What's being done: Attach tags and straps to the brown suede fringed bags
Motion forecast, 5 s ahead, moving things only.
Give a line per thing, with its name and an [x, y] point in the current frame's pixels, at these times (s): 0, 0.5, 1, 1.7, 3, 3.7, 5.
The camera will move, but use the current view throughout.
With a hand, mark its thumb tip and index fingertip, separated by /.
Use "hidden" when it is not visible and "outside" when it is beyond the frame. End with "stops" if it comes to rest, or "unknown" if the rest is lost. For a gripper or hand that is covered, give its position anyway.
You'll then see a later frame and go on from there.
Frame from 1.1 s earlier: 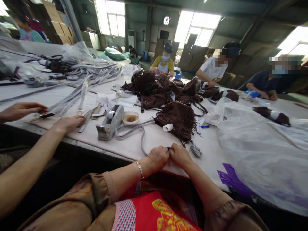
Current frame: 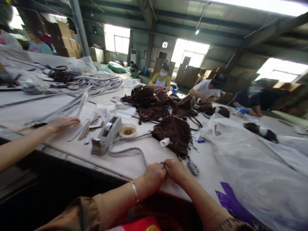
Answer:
gray plastic-wrapped bag strap: [137, 151] [127, 161] [129, 166] [127, 173] [158, 170] [156, 168] [152, 160]
left hand: [163, 174]/[163, 174] [163, 170]/[164, 170] [167, 172]/[165, 171] [163, 176]/[162, 173] [155, 176]/[155, 170] [149, 170]/[149, 168] [147, 166]/[148, 165]
right hand: [165, 165]/[166, 169] [169, 164]/[168, 165] [168, 163]/[171, 164] [167, 166]/[168, 168] [160, 164]/[160, 165] [155, 162]/[156, 163] [154, 156]/[152, 159]

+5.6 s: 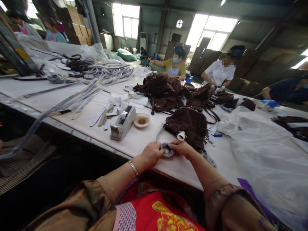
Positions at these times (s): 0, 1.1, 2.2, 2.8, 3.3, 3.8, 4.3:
paper strip: hidden hidden hidden hidden [209, 134] [219, 151] [215, 148]
left hand: [163, 154]/[164, 153] [162, 153]/[162, 153] [163, 151]/[166, 151] [165, 150]/[167, 150] [164, 148]/[168, 148] [165, 150]/[167, 149] [166, 152]/[167, 151]
right hand: [169, 145]/[168, 148] [168, 147]/[169, 146] [169, 145]/[169, 144] [216, 133]/[214, 132] [212, 127]/[211, 128] [223, 161]/[222, 160] [217, 152]/[219, 153]

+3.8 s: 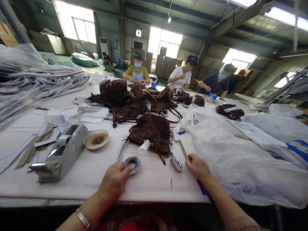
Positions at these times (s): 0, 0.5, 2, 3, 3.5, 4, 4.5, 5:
gray plastic-wrapped bag strap: [132, 165] [131, 166] [121, 155] [127, 164] [130, 178] [130, 176] [131, 177] [133, 177]
paper strip: [183, 150] [181, 148] [143, 174] [121, 159] [131, 171] hidden hidden hidden
left hand: [128, 172]/[131, 169] [129, 174]/[131, 171] [115, 161]/[119, 161] [124, 172]/[124, 175] [134, 182]/[131, 183] [134, 188]/[131, 186] [134, 186]/[129, 189] [136, 189]/[132, 188]
right hand: [188, 160]/[187, 159] [183, 152]/[185, 152] [150, 184]/[152, 183] [129, 168]/[130, 172] [135, 183]/[130, 184] [133, 180]/[131, 181] [132, 185]/[135, 189] [133, 182]/[134, 184]

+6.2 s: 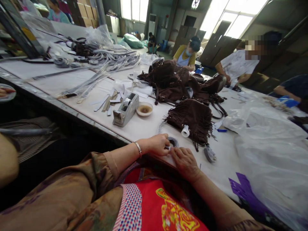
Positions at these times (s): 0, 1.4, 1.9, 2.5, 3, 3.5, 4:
gray plastic-wrapped bag strap: [172, 143] hidden hidden [170, 136] stops
paper strip: [170, 148] hidden hidden hidden [171, 140] stops
piece of clear tape: hidden hidden [112, 123] [170, 140] stops
right hand: [174, 157]/[169, 150] [111, 111]/[114, 112] [111, 120]/[111, 124] [171, 138]/[172, 146] [171, 141]/[173, 146] stops

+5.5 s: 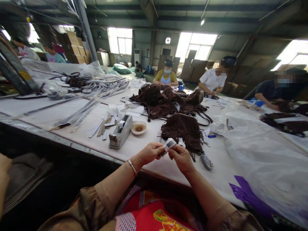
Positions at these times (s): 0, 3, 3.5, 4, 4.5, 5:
brown suede fringed drawstring bag: [150, 94] [154, 91] [153, 87] [186, 135] [187, 146] [187, 144]
left hand: [167, 147]/[165, 154] [150, 90]/[141, 83] [148, 79]/[146, 79] [177, 127]/[180, 123] [181, 167]/[183, 164] [170, 132]/[172, 130]

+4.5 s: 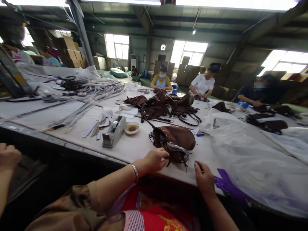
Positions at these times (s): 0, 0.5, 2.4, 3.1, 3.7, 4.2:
brown suede fringed drawstring bag: [175, 142] [175, 141] [172, 136] [171, 131] stops
left hand: [167, 160]/[170, 158] [160, 131]/[162, 129] [162, 132]/[162, 130] [175, 147]/[179, 146] [174, 158]/[179, 157] [170, 158]/[169, 153]
right hand: [196, 164]/[196, 162] [173, 154]/[175, 144] unknown

